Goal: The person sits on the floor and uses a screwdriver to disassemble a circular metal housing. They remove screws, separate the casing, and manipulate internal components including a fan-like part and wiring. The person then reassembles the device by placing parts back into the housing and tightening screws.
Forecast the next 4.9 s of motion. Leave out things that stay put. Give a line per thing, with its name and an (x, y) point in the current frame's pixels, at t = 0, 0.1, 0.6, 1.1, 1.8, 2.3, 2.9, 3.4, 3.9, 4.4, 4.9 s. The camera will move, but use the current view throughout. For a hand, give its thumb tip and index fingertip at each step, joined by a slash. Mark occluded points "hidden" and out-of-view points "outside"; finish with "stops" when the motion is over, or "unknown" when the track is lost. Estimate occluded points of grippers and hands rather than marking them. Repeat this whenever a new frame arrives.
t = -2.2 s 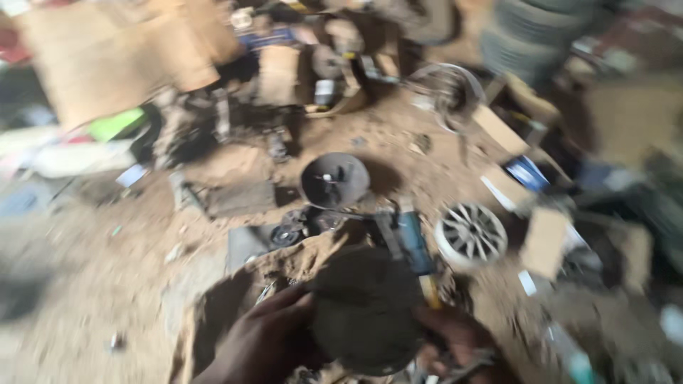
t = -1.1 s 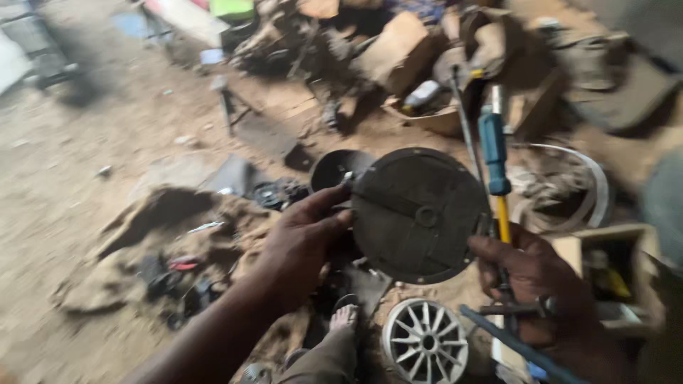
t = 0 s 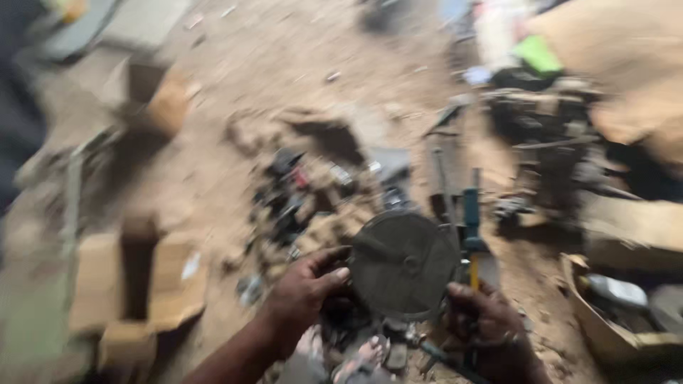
round grey cover plate: (403, 266) (391, 263) (392, 236) (353, 224) (346, 244) (335, 293) stops
bunch of blue and yellow screwdrivers: (471, 235) (446, 230) (414, 208) (361, 204) (348, 236) (336, 304) stops
blue T-handle socket wrench: (446, 361) (446, 341) (444, 283) (392, 258) (392, 247) (386, 259) (372, 265) (327, 283) (324, 289) (323, 294) (325, 302)
left hand: (344, 283)/(353, 267) (326, 293)/(330, 277) (307, 269)/(308, 261) (309, 264)/(307, 260) (284, 245)/(282, 239) (305, 263)/(302, 257) (303, 294)/(302, 289) (333, 286)/(331, 273) (341, 280)/(339, 278) (340, 284)/(337, 283) (337, 284)/(338, 284)
right hand: (450, 290)/(455, 301) (443, 277)/(447, 285) (428, 256)/(433, 258) (383, 235)/(382, 234) (377, 236)/(378, 231) (382, 249)/(380, 244) (366, 264)/(364, 267) (334, 289)/(335, 284) (333, 291)/(332, 288) (333, 296)/(329, 292) (331, 302)/(332, 298)

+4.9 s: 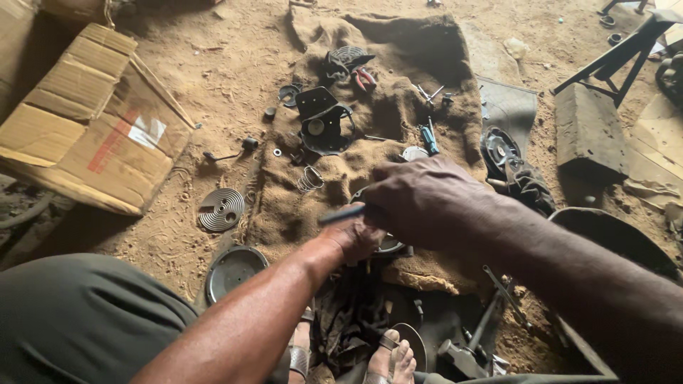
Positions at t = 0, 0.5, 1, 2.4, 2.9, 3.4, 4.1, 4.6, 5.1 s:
blue T-handle socket wrench: (361, 210) (391, 184) (422, 217) (387, 206) (388, 178) (388, 163) (532, 175) (530, 177) (521, 179)
round metal housing: (384, 235) (385, 224) (393, 227) (384, 224) (386, 227) (386, 230) (372, 231) (350, 205) (361, 228)
left hand: (383, 223)/(384, 228) (394, 206)/(394, 200) (397, 223)/(392, 223) (389, 206)/(407, 192) (396, 207)/(394, 199) (402, 201)/(401, 195) (425, 238)/(420, 222) (350, 193)/(345, 185) (373, 231)/(370, 212)
right hand: (379, 211)/(384, 207) (405, 197)/(416, 179) (385, 198)/(389, 172) (370, 191)/(371, 136) (397, 192)/(414, 178) (384, 186)/(393, 166) (524, 175)/(533, 184) (523, 189)/(525, 180) (515, 193)/(513, 190)

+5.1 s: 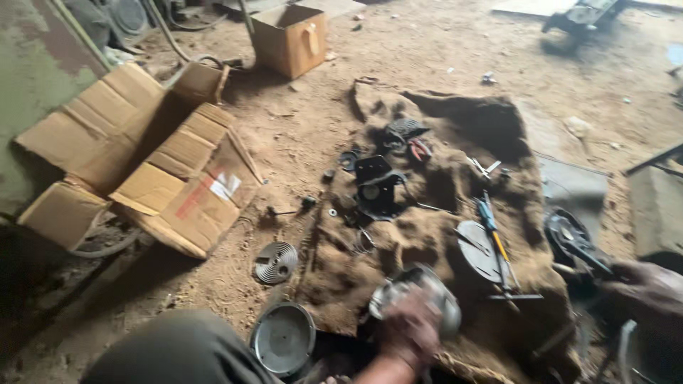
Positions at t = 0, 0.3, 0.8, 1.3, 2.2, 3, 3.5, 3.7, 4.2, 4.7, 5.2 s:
blue T-handle socket wrench: (603, 272) (606, 273) (620, 274) (617, 276) (584, 232) (476, 241) (462, 269) (478, 281) (502, 298) (500, 276) (485, 258)
round metal housing: (416, 302) (420, 312) (426, 302) (425, 280) (423, 288) (426, 292) (426, 293) (427, 294) (428, 300) stops
left hand: (432, 309)/(429, 288) (452, 348)/(454, 323) (454, 325)/(447, 313) (426, 265)/(413, 262) (388, 273)/(383, 277) (394, 280)/(395, 293) (392, 280)/(396, 298) (395, 280)/(394, 294) (491, 283)/(488, 270) (499, 276)/(498, 268) (490, 265)/(498, 256)
right hand: (596, 287)/(594, 283) (602, 287)/(603, 284) (613, 294)/(613, 291) (611, 289)/(612, 286) (591, 254)/(591, 251) (482, 254)/(488, 250) (483, 278)/(477, 267) (482, 274)/(475, 263) (489, 250)/(490, 238) (497, 274)/(522, 280) (502, 286)/(539, 309)

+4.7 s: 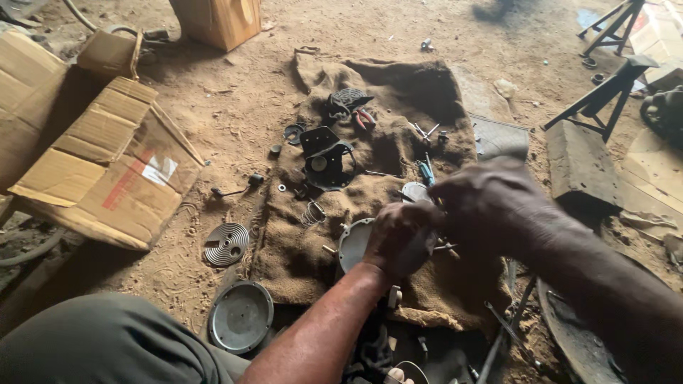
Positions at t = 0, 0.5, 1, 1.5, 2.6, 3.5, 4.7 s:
blue T-handle socket wrench: (435, 226) (422, 211) (435, 223) (410, 216) (403, 214) (392, 207) (430, 211)
round metal housing: (365, 250) (365, 250) (365, 250) (365, 250) (362, 228) (369, 226) (377, 234)
left hand: (435, 227)/(434, 220) (427, 218)/(434, 209) (430, 228)/(434, 222) (403, 240)/(385, 222) (352, 242)/(357, 262) (364, 259)/(338, 264) (406, 213)/(411, 202)
right hand: (431, 223)/(454, 227) (435, 233)/(469, 251) (444, 242)/(420, 210) (426, 230)/(441, 215) (420, 222)/(422, 222) (410, 214)/(410, 212) (396, 208)/(402, 174)

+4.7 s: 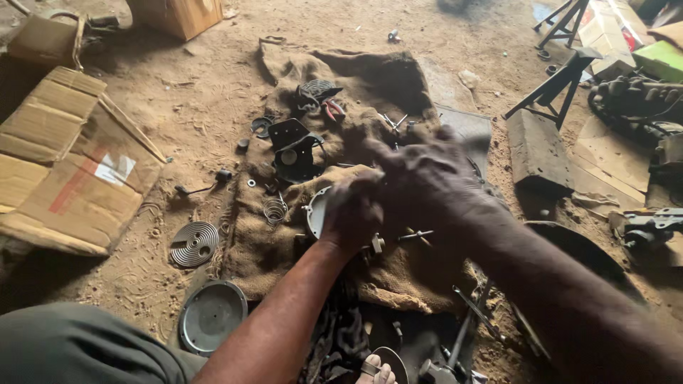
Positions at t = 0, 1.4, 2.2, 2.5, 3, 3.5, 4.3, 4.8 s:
blue T-handle socket wrench: (395, 197) (369, 177) (377, 167) (378, 159) (372, 152) (368, 165) (362, 151) (374, 149)
left hand: (373, 200)/(377, 189) (378, 202)/(378, 197) (351, 251)/(309, 205) (346, 252)/(304, 212) (345, 248)/(317, 245) (342, 248)/(320, 249) (339, 241)/(324, 257) (342, 246)/(329, 259)
right hand: (360, 195)/(366, 161) (371, 185)/(385, 157) (359, 180)/(354, 174) (362, 165)/(359, 164) (361, 162)/(357, 164) (365, 186)/(357, 180) (351, 153)/(351, 148) (361, 144)/(361, 146)

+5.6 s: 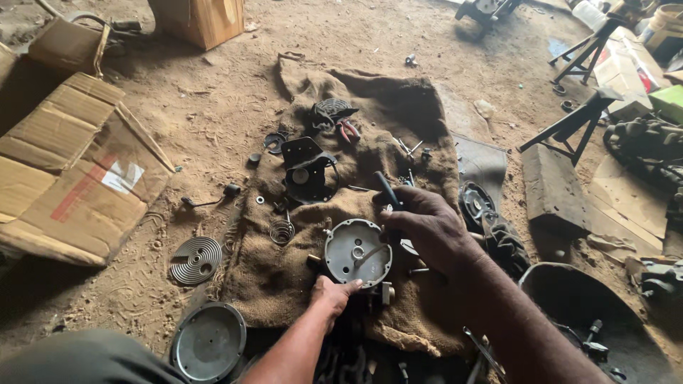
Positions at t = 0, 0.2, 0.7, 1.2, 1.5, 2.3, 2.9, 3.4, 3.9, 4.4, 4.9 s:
blue T-handle socket wrench: (393, 202) (380, 221) (391, 228) (382, 241) (417, 221) (422, 202) (413, 209) (383, 222) (395, 206) (484, 218) hidden
round metal housing: (357, 254) (358, 255) (356, 255) (356, 259) (363, 257) (360, 265) (357, 263) (356, 265) (360, 256) (359, 267) (367, 272)
left hand: (361, 283)/(338, 287) (360, 283)/(337, 288) (358, 281)/(339, 289) (367, 274)/(323, 281) (370, 273)/(320, 272) (368, 277)/(323, 290) (367, 275)/(323, 291) (359, 274)/(326, 294) (359, 267)/(319, 277) (357, 279)/(322, 285) (343, 267)/(315, 261)
right hand: (382, 219)/(371, 202) (381, 247)/(365, 227) (392, 255)/(383, 239) (383, 264)/(374, 248) (404, 234)/(398, 228) (419, 217)/(407, 199) (408, 234)/(394, 215) (378, 241)/(371, 225) (387, 222)/(383, 206) (486, 234)/(471, 200) outside

